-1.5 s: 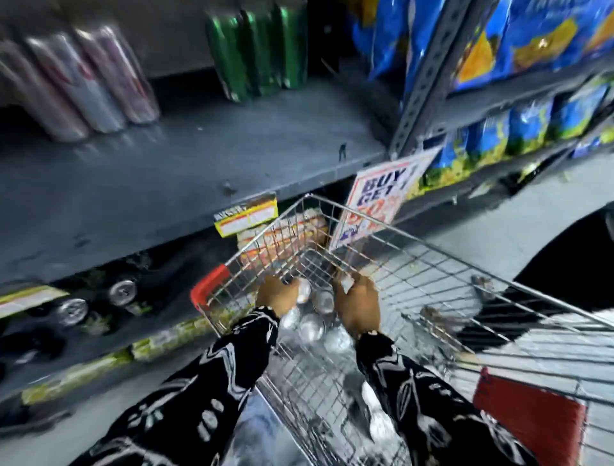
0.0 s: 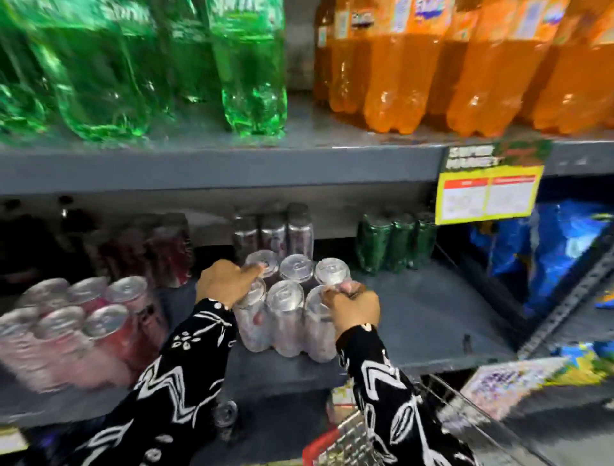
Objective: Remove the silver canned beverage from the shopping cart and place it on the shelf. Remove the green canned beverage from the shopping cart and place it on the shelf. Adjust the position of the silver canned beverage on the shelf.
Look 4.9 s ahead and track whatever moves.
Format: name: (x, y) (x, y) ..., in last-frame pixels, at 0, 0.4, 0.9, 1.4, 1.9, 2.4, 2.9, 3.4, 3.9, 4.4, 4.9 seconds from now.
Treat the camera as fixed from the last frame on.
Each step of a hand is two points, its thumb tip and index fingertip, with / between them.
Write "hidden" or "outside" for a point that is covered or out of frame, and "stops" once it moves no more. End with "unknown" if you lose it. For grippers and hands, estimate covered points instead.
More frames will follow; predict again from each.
silver can six-pack: (291, 304) (294, 304) (276, 297) stops
green can six-pack: hidden hidden hidden outside outside (423, 292) (414, 288) (437, 286) (450, 303) (453, 304) (446, 309)
left hand: (261, 262)/(245, 292) (269, 285)/(263, 277) unknown
right hand: (325, 294)/(338, 296) (346, 306)/(355, 306) unknown

